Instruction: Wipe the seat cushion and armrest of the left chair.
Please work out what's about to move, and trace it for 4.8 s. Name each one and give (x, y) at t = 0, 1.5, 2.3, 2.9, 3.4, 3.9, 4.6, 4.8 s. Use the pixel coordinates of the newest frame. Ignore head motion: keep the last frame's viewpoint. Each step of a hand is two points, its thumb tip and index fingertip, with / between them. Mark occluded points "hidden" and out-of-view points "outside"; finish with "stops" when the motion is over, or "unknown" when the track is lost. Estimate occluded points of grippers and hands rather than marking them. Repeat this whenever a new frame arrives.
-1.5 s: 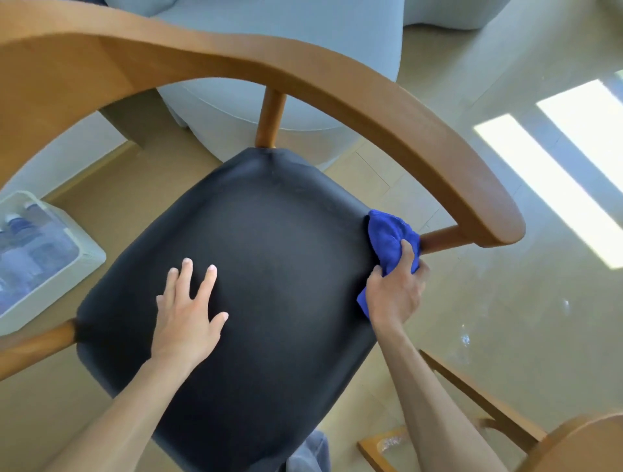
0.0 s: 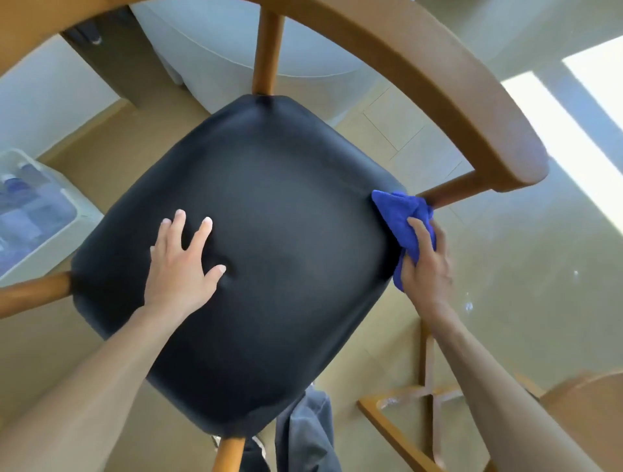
blue cleaning cloth: (405, 226) (196, 347) (290, 386) (373, 188) (150, 268) (270, 157) (170, 229) (161, 189)
left hand: (219, 264)/(203, 219) (169, 292)/(178, 314) (171, 290)/(187, 305) (188, 313)/(184, 281) (144, 326)/(139, 311) (186, 336)/(181, 301) (209, 355)/(179, 308) (208, 356)/(188, 323)
right hand: (410, 252)/(409, 221) (199, 359)/(161, 346) (314, 388)/(292, 410) (373, 210)/(383, 178) (195, 288)/(154, 278) (285, 186)/(279, 149) (214, 233)/(168, 223) (187, 203)/(161, 169)

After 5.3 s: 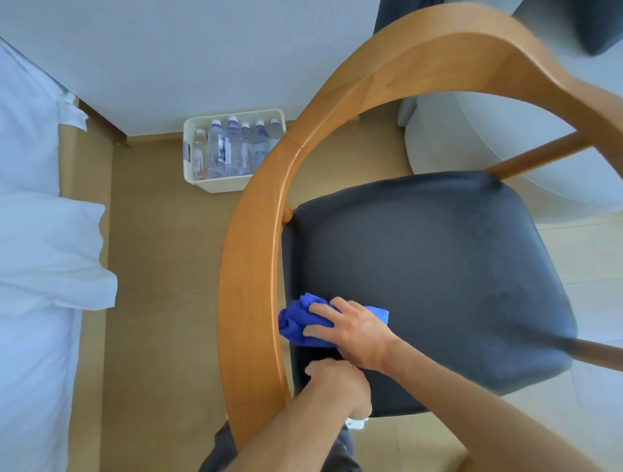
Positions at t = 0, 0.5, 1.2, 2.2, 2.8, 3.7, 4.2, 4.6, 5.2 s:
blue cleaning cloth: (313, 320) (447, 227) (420, 344) hidden hidden hidden hidden hidden hidden
left hand: (350, 394)/(343, 388) (343, 363)/(340, 339) (385, 320)/(372, 281) unknown
right hand: (343, 353)/(311, 335) (454, 250)/(459, 219) (455, 377)/(435, 342) unknown

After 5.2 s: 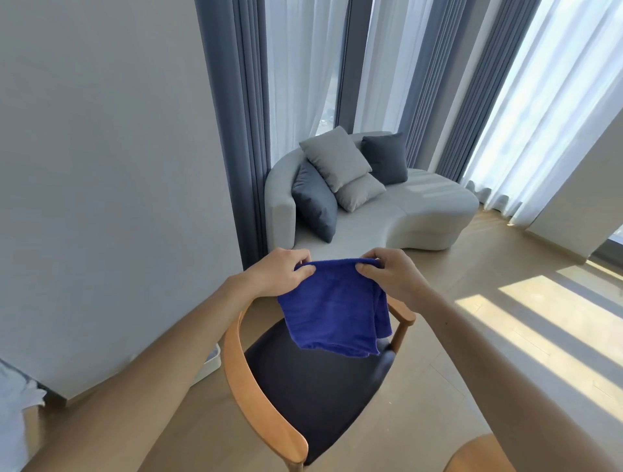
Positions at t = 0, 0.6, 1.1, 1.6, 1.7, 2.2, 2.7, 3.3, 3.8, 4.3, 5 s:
blue cleaning cloth: (335, 307) (329, 315) (327, 316) (330, 314) (338, 306) (328, 308) (315, 353) (265, 357) (273, 403) (279, 414) (272, 413)
left hand: (315, 264)/(309, 273) (298, 273)/(322, 281) (322, 298)/(322, 285) (329, 281)/(334, 244) (333, 290)/(330, 251) (315, 305)/(327, 284) (297, 327)/(310, 317) (264, 336)/(277, 335) (245, 355)/(259, 345) (235, 368)/(244, 360) (229, 362)/(239, 342)
right hand: (360, 262)/(355, 265) (357, 295)/(339, 282) (346, 291)/(335, 285) (348, 280)/(347, 274) (353, 272)/(353, 267) (359, 294)/(355, 253) (307, 347)/(299, 327) (269, 359)/(271, 343) (271, 421)/(287, 399) (260, 421)/(286, 415) (245, 434)/(277, 398)

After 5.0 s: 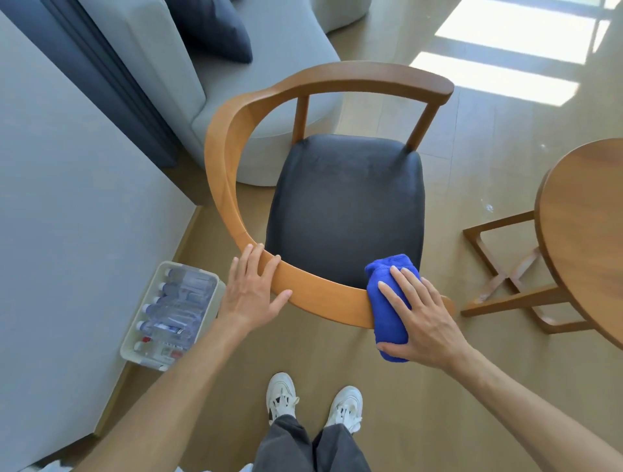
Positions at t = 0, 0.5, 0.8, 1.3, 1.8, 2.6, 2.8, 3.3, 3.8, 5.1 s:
blue cleaning cloth: (392, 302) (282, 262) (257, 238) (345, 290) (429, 300) (238, 196) (237, 161) (220, 148) (233, 140) (252, 106)
left hand: (287, 290)/(275, 258) (235, 224)/(236, 201) (226, 220)/(230, 203) (247, 237)/(240, 210) (246, 232)/(244, 210) (202, 153)/(211, 136) (203, 148)/(214, 143) (225, 154)/(211, 144) (232, 131)/(222, 103) (259, 107)/(243, 83)
right hand: (379, 343)/(382, 283) (245, 292)/(271, 250) (231, 256)/(250, 228) (332, 333)/(338, 280) (410, 342)/(420, 282) (212, 226)/(238, 187) (214, 187)/(235, 155) (237, 182)/(236, 142) (227, 250)/(238, 219) (210, 193)/(213, 166)

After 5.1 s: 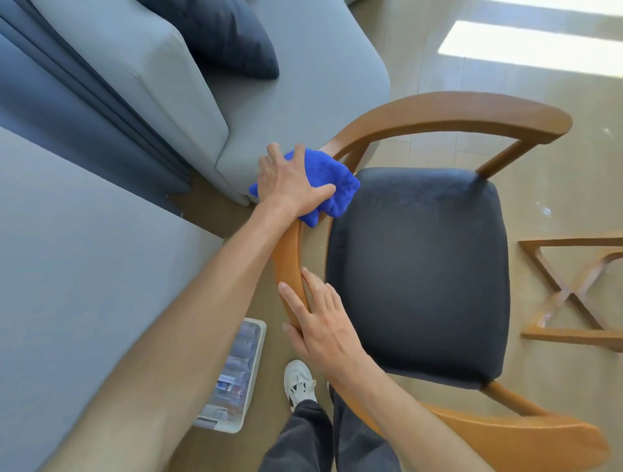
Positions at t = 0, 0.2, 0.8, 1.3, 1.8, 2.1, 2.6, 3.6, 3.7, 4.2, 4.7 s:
blue cleaning cloth: (316, 185) (322, 181) (356, 148) (372, 140) (425, 123) (501, 122) (489, 116) (547, 125) (548, 121) (520, 120) (411, 114)
left hand: (328, 188)/(301, 153) (329, 185)/(306, 146) (360, 159)/(348, 111) (373, 156)/(369, 102) (427, 140)/(429, 94) (499, 143)/(526, 82) (478, 143)/(502, 86) (544, 153)/(572, 89) (546, 142)/(573, 71) (384, 134)/(380, 98) (380, 137)/(379, 107)
right hand: (284, 316)/(282, 280) (300, 257)/(294, 235) (420, 138)/(428, 103) (524, 158)/(565, 109) (530, 158)/(566, 104) (548, 160)/(562, 104) (557, 157)/(564, 108) (567, 116)/(565, 103) (564, 117)/(584, 94) (499, 109)/(526, 95) (398, 113)/(407, 93)

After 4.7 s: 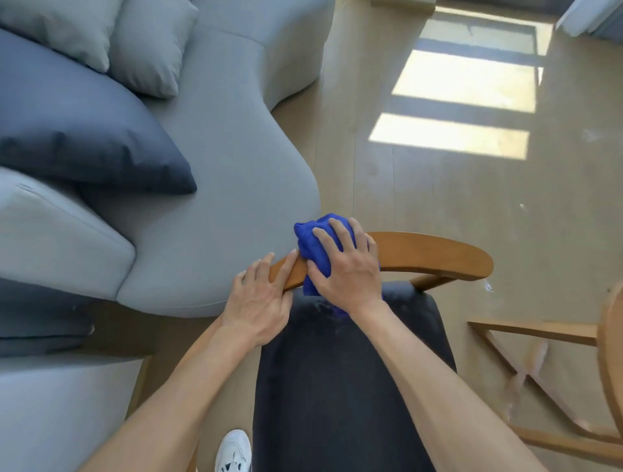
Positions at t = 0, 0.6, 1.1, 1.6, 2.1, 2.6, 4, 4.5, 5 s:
blue cleaning cloth: (326, 258) (448, 262) (309, 267) (369, 254) (264, 288) (225, 328) (145, 463) outside outside
left hand: (293, 288)/(291, 250) (292, 291)/(288, 251) (278, 299)/(279, 248) (287, 334)/(269, 282) (257, 344)/(244, 292) (210, 395)/(215, 366) outside outside outside
right hand: (312, 259)/(320, 233) (431, 221)/(442, 229) (281, 235)/(294, 239) (342, 216)/(354, 224) (228, 269)/(248, 273) (182, 315)/(211, 313) outside/(135, 457) outside outside

